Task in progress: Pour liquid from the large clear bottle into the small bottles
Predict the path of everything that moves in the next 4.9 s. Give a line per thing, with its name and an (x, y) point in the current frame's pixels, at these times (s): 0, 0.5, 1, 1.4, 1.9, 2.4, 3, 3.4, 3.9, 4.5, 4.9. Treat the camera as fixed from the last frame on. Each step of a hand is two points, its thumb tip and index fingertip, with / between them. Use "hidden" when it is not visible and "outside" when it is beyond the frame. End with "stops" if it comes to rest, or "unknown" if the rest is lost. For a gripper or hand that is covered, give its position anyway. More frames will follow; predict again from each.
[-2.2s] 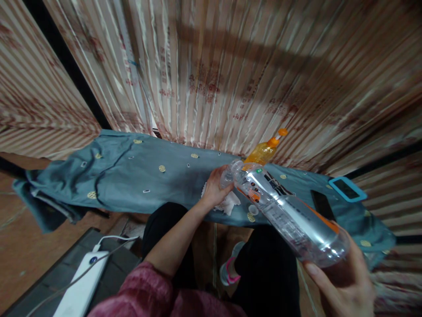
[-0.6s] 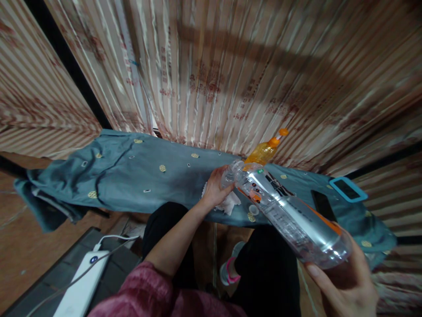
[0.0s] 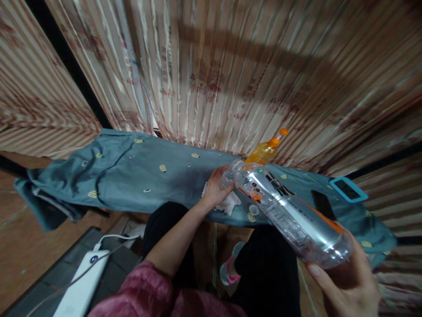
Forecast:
large clear bottle with silver and orange label: (292, 217) (292, 217) (292, 216) (291, 216) (291, 217) (290, 217) (289, 216) (291, 216) (296, 219) (297, 221) (297, 224)
right hand: (301, 254)/(333, 227) (301, 252)/(333, 226) (301, 253)/(335, 227) (302, 254)/(332, 228) (297, 256)/(332, 228) (299, 255)/(328, 229) (299, 256)/(329, 228) (303, 252)/(329, 226) (308, 254)/(334, 230) (312, 258)/(341, 233) (313, 262)/(345, 236)

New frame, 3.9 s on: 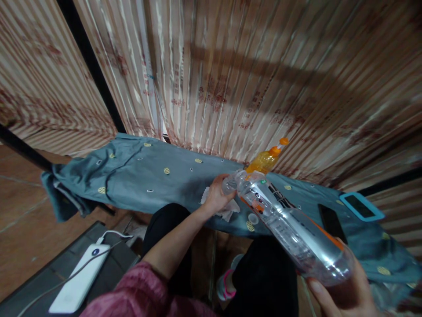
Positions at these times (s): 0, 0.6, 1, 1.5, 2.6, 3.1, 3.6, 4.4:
right hand: (303, 268)/(335, 245) (306, 272)/(342, 249) (305, 274)/(345, 253) (302, 276)/(350, 255) (303, 277)/(353, 254) (303, 276)/(354, 253) (302, 275)/(354, 253) (299, 276)/(351, 255)

